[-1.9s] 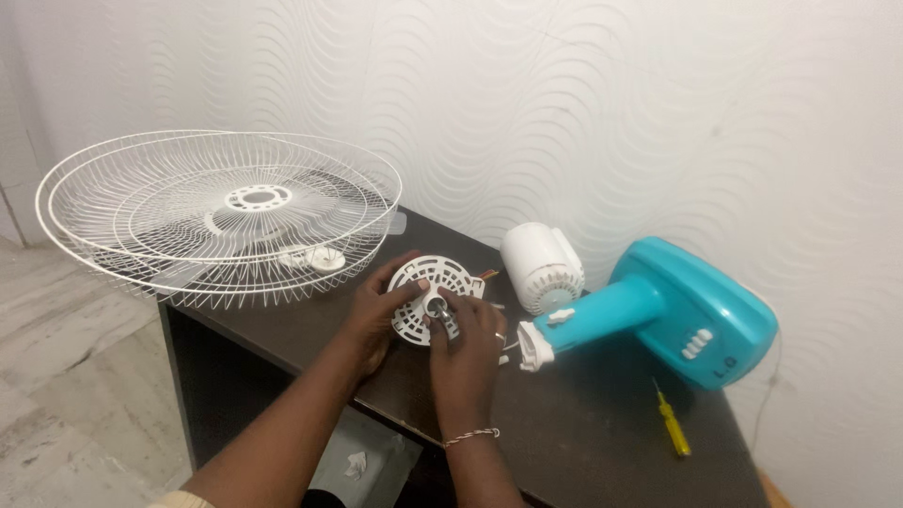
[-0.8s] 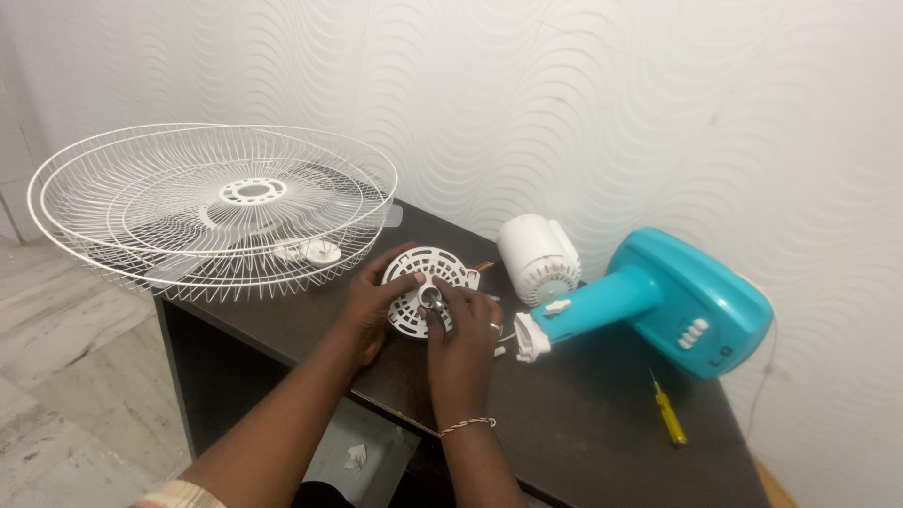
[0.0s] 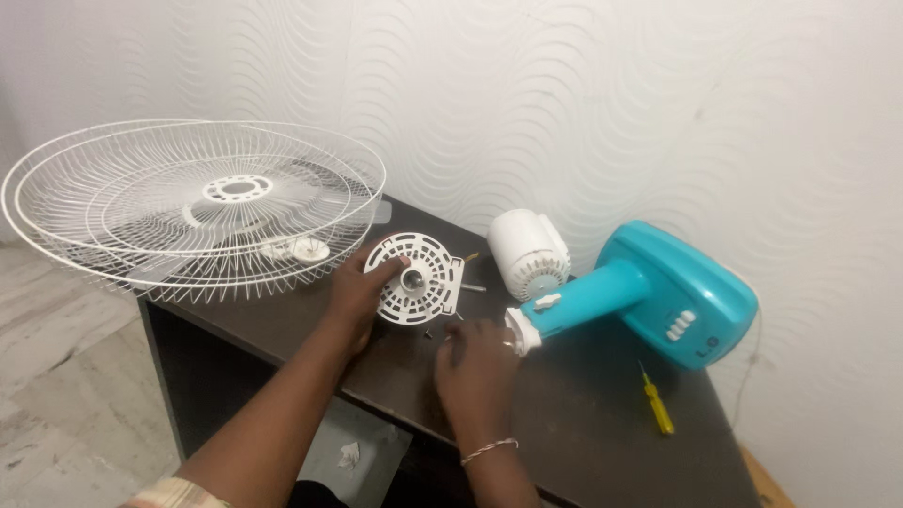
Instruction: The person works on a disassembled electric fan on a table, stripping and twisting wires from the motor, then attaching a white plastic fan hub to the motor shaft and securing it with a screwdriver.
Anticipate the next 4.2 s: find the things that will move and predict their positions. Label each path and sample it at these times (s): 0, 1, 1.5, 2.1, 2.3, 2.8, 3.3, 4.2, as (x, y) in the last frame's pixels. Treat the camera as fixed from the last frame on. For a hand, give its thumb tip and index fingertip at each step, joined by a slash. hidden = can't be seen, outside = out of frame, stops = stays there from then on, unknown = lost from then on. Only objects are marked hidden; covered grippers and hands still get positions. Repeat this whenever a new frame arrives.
fan motor with round white slotted cover: (413, 278) (407, 259) (407, 289) stops
left hand: (402, 261)/(394, 241) (396, 238)/(395, 249) (404, 274)/(398, 247) stops
right hand: (447, 341)/(451, 330) (466, 263)/(466, 261) (425, 279)/(427, 274) (415, 272)/(426, 273) (416, 274)/(427, 277) (416, 270)/(426, 266) (422, 275)/(430, 274) (462, 280)/(466, 272)

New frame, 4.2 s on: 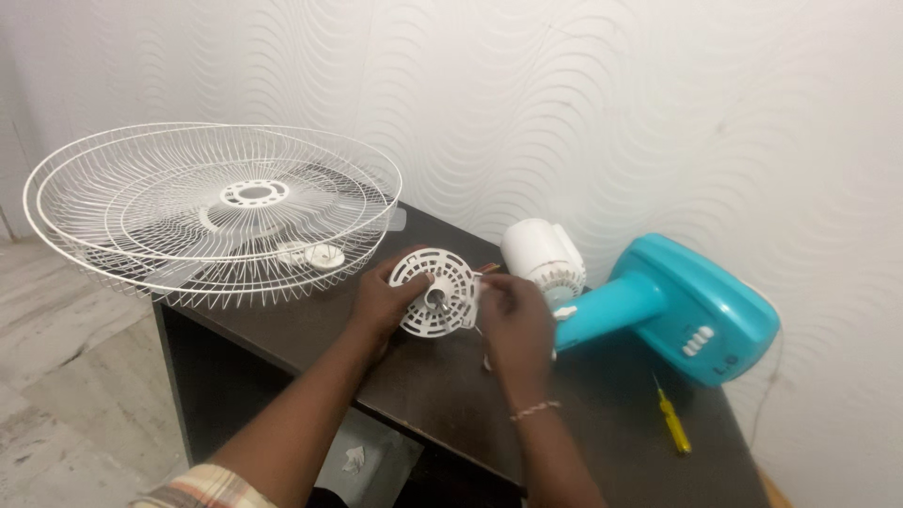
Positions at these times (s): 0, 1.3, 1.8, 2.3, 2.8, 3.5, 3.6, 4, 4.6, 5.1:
yellow screwdriver: (672, 419) (571, 378) (478, 321) (476, 319) (460, 308) (466, 303) (461, 307) (453, 310) (468, 314) (467, 316)
right hand: (485, 288)/(489, 279) (557, 371)/(576, 366) (471, 321)/(482, 310) (459, 303)/(469, 302) (470, 293)/(481, 326) (458, 289)/(474, 277) (447, 297)/(457, 291) (439, 303)/(457, 283) (454, 302)/(473, 295) (451, 305)/(465, 290)

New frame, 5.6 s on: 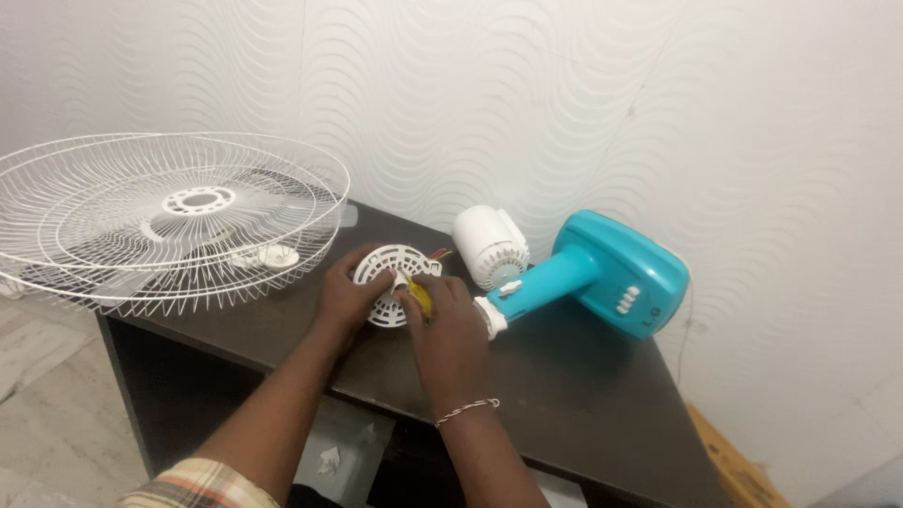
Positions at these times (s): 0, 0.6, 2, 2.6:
yellow screwdriver: (418, 294) (417, 307) (424, 287) (447, 302)
left hand: (392, 276)/(379, 251) (385, 256)/(384, 254) stops
right hand: (399, 297)/(417, 284) (404, 303)/(413, 286) (399, 282)/(406, 264) (415, 273)/(408, 248)

